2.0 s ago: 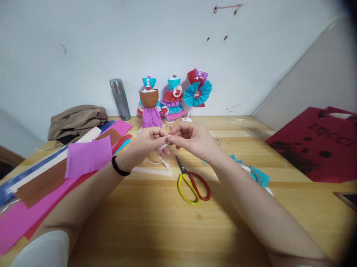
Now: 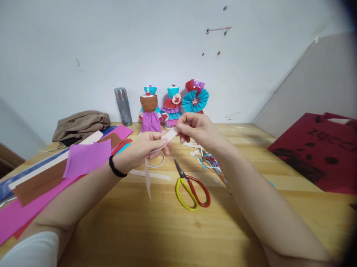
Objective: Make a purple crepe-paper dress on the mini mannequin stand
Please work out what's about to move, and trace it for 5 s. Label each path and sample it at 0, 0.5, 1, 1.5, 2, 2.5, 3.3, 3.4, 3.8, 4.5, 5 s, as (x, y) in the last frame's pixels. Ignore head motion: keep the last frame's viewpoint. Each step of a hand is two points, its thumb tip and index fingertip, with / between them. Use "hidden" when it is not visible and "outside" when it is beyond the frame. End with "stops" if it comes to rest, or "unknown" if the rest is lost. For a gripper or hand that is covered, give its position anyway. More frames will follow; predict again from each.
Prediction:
white crepe-paper strip: (148, 156) (145, 148) (148, 149) (148, 150) (152, 151) (164, 142) (164, 134) (164, 134) (162, 136) (165, 138) (165, 138)
left hand: (172, 140)/(171, 146) (159, 125)/(156, 133) (162, 126)/(158, 135) (165, 132)/(164, 136) (173, 140)/(169, 147) (173, 143)/(166, 152) (166, 136)/(165, 132) (166, 136)/(164, 133) (165, 128)/(161, 134) (167, 138)/(157, 148) (163, 136)/(158, 145)
right hand: (170, 125)/(179, 128) (165, 143)/(162, 137) (160, 134)/(167, 140) (208, 142)/(208, 144) (196, 142)/(198, 146) (167, 143)/(172, 140) (173, 132)/(173, 129) (174, 132)/(174, 129) (175, 134)/(174, 131) (174, 136)/(174, 133) (175, 128)/(164, 132)

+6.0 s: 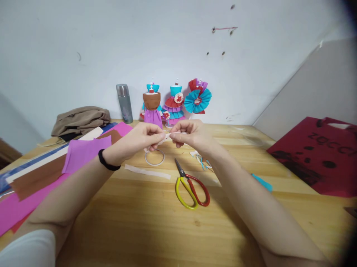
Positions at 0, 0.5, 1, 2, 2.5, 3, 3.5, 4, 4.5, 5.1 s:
right hand: (166, 137)/(173, 137) (170, 137)/(175, 138) (172, 132)/(177, 132) (164, 134)/(168, 134) (166, 137)/(169, 139) (164, 138)/(172, 140) (165, 139)/(176, 143) (172, 137)/(181, 143) (175, 140)/(185, 145) (179, 121)/(177, 134)

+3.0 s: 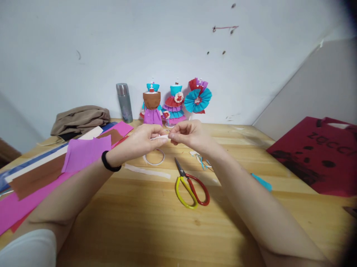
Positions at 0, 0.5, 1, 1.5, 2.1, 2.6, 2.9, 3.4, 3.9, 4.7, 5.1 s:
white crepe-paper strip: (161, 137) (169, 138) (168, 137) (168, 138) (168, 135) (162, 142) (168, 140) (168, 136) (167, 134) (171, 147) (170, 146)
left hand: (169, 139)/(164, 143) (170, 139)/(162, 146) (167, 137)/(160, 144) (166, 138)/(158, 145) (165, 137)/(157, 142) (171, 134)/(169, 147) (172, 139)/(166, 149) (164, 137)/(162, 135) (164, 135)/(160, 135) (176, 146)/(171, 157) (175, 146)/(172, 155)
right hand: (164, 137)/(172, 140) (165, 138)/(176, 143) (172, 136)/(181, 142) (175, 139)/(185, 144) (179, 120)/(177, 133) (171, 138)/(177, 141) (176, 137)/(183, 139) (178, 134)/(188, 136) (180, 133)/(187, 136) (170, 147)/(179, 151) (175, 145)/(182, 146)

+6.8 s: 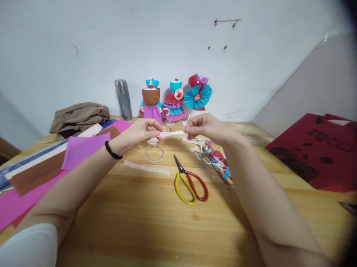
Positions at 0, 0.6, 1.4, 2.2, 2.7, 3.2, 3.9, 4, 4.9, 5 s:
left hand: (164, 135)/(162, 132) (163, 134)/(160, 135) (170, 140)/(171, 137) (170, 143)/(163, 150) (165, 139)/(156, 146) (157, 138)/(152, 143) (152, 140)/(150, 139) (151, 142)/(153, 139) (170, 142)/(168, 150) (169, 142)/(167, 150)
right hand: (180, 132)/(188, 135) (181, 133)/(189, 135) (174, 138)/(184, 141) (177, 135)/(185, 137) (180, 131)/(189, 134) (183, 130)/(190, 133) (182, 129)/(192, 132) (182, 130)/(192, 133) (178, 134)/(186, 138) (179, 134)/(187, 138)

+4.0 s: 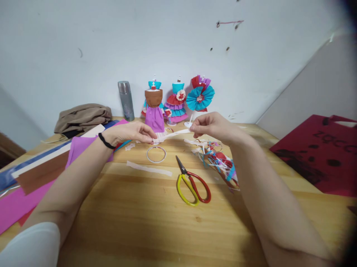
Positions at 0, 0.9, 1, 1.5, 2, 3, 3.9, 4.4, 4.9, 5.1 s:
left hand: (154, 143)/(155, 140) (173, 143)/(171, 151) (172, 143)/(169, 151) (168, 144)/(160, 150) (161, 143)/(155, 146) (166, 143)/(163, 146) (176, 140)/(169, 146) (173, 143)/(165, 147) (166, 142)/(157, 148) (165, 142)/(156, 147)
right hand: (185, 131)/(194, 134) (181, 135)/(189, 139) (181, 135)/(190, 139) (184, 135)/(193, 138) (184, 134)/(195, 137) (181, 137)/(192, 139) stops

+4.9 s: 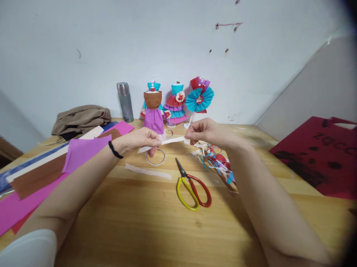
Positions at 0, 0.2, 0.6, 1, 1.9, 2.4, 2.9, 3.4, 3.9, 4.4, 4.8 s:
white crepe-paper strip: (166, 142) (166, 141) (167, 140) (167, 140) (160, 130) (156, 129) (156, 126) (152, 129) (155, 132) (163, 138) (163, 143)
scissors with red and yellow handles: (187, 179) (187, 179) (187, 179) (187, 179) (187, 179) (186, 178) (200, 148) (187, 148) (188, 152) (186, 149) (186, 152)
left hand: (165, 145)/(156, 150) (164, 145)/(155, 150) (160, 143)/(154, 147) (156, 143)/(150, 145) (141, 114)/(142, 121) (158, 126)/(163, 125) (160, 127)/(158, 121) (150, 109)/(157, 105) (145, 104)/(160, 107) (167, 136)/(167, 109) (168, 144)/(167, 109)
right hand: (182, 138)/(189, 141) (182, 138)/(190, 141) (183, 141)/(192, 142) (183, 143)/(192, 145) (184, 146)/(186, 146) (190, 184)/(185, 176) (200, 156)/(191, 153) (205, 152)/(173, 157) (196, 158)/(177, 160) (190, 156)/(178, 158) (183, 160)/(178, 159)

